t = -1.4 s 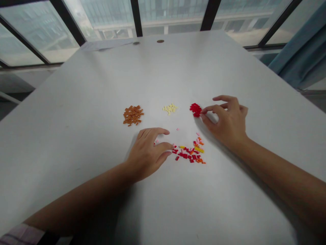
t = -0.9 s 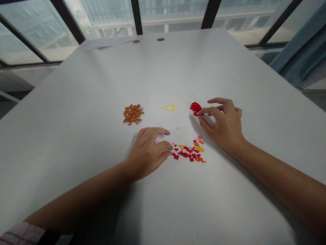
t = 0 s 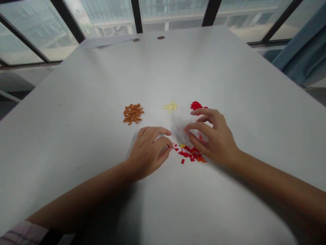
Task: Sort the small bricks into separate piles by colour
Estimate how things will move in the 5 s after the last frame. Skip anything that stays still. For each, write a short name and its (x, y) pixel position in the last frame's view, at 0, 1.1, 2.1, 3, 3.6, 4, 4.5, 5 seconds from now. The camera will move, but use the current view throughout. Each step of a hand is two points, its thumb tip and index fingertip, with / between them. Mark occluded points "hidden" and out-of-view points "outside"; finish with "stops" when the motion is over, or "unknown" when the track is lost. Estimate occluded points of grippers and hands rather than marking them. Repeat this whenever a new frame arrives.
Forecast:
small red brick: hidden hidden hidden (173, 147) (175, 146) (201, 113) hidden hidden
left hand: (169, 145)/(171, 147) (171, 151)/(169, 152) (175, 153)/(173, 153) (170, 146)/(171, 146) (171, 145)/(173, 145) (172, 151)/(171, 149) stops
right hand: (190, 131)/(187, 130) (202, 114)/(203, 114) (194, 123)/(192, 121) (191, 129)/(188, 129) (183, 144)/(179, 148) (203, 112)/(202, 115) (204, 112)/(204, 112) (190, 124)/(182, 120)

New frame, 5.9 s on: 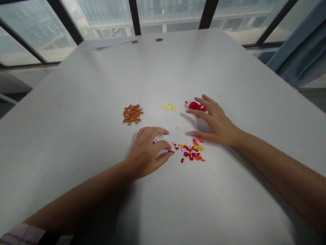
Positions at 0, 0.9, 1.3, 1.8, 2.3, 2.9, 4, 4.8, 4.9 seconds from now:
small red brick: hidden hidden hidden hidden hidden hidden (194, 142) (193, 142) (201, 123)
left hand: (171, 150)/(169, 150) (171, 151)/(169, 150) (172, 152)/(169, 152) (172, 151)/(170, 153) (173, 153)/(171, 150) (173, 151)/(173, 152) (177, 160)/(174, 150) stops
right hand: (190, 132)/(187, 112) (192, 107)/(185, 101) (192, 110)/(185, 110) (192, 154)/(188, 153) (187, 153)/(185, 152) (192, 150)/(186, 155) (203, 111)/(201, 109) (198, 146)/(194, 147) (201, 124)/(199, 124)

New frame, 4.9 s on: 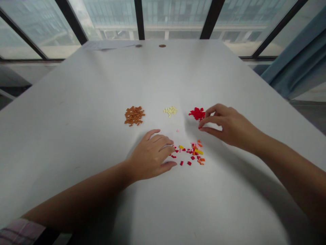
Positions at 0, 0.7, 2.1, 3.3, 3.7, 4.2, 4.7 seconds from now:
small red brick: (200, 128) (202, 118) hidden hidden hidden hidden hidden
small red brick: hidden hidden (189, 149) (200, 115) (202, 111) hidden hidden
right hand: (201, 129)/(198, 129) (202, 118)/(202, 116) (192, 149)/(189, 149) (203, 115)/(199, 117) (208, 111)/(201, 114) (193, 161)/(188, 163) (195, 159)/(193, 164)

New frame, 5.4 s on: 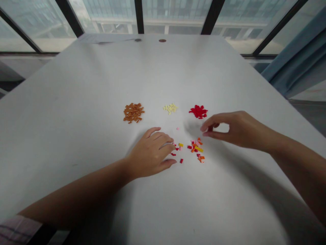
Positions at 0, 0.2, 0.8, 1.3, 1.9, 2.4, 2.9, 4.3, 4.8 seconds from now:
small red brick: (198, 155) (200, 156) (200, 134) (204, 115) hidden hidden hidden hidden hidden
right hand: (203, 133)/(201, 133) (203, 152)/(201, 157) (203, 133)/(200, 136) (210, 116)/(204, 118) (202, 147)/(197, 146) (202, 146)/(199, 145) (198, 143)/(194, 142) (197, 145)/(194, 145) (207, 112)/(202, 111)

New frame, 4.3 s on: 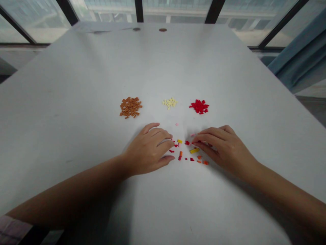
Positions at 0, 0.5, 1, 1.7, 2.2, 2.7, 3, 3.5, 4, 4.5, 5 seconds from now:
red square brick: (187, 143) (187, 143) (187, 143) (186, 144) (202, 110) hidden hidden hidden hidden hidden hidden
small red brick: hidden hidden hidden hidden (185, 144) (185, 144) (185, 145) (184, 142) (205, 104) hidden hidden
left hand: (175, 155)/(173, 146) (174, 156)/(172, 147) (174, 156)/(172, 147) (174, 155)/(173, 146) (174, 155)/(172, 147) (174, 155)/(172, 146) (173, 155)/(173, 146) (173, 156)/(173, 146) (174, 155)/(172, 147) (174, 155)/(172, 146) (175, 156)/(169, 141)
right hand: (197, 142)/(194, 141) (208, 106)/(203, 106) (197, 130)/(194, 132) (190, 142)/(186, 147) (205, 110)/(202, 112) (190, 142)/(187, 142) (188, 142)/(184, 147) (187, 141)/(184, 144) (207, 104)/(205, 107) (202, 109)/(202, 109) (181, 159)/(178, 161)

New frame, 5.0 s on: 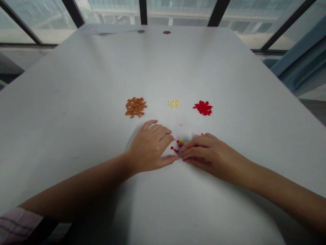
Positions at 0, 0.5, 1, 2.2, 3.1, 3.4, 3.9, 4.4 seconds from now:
red rectangular brick: (183, 158) (206, 113) hidden hidden hidden hidden hidden hidden
small dark red brick: (196, 160) (196, 160) (196, 160) (196, 160) (196, 160) (196, 160) (196, 159) (202, 127)
left hand: (179, 156)/(174, 141) (177, 154)/(174, 143) (177, 151)/(173, 142) (173, 149)/(172, 143) (171, 140)/(171, 142) (170, 141)/(171, 144) (172, 144)/(173, 143) (178, 159)/(174, 144)
right hand: (186, 158)/(183, 161) (208, 114)/(206, 114) (197, 128)/(194, 129) (202, 115)/(202, 114) (181, 143)/(178, 142) (199, 121)/(197, 121) (198, 154)/(197, 155) (207, 126)/(203, 130)

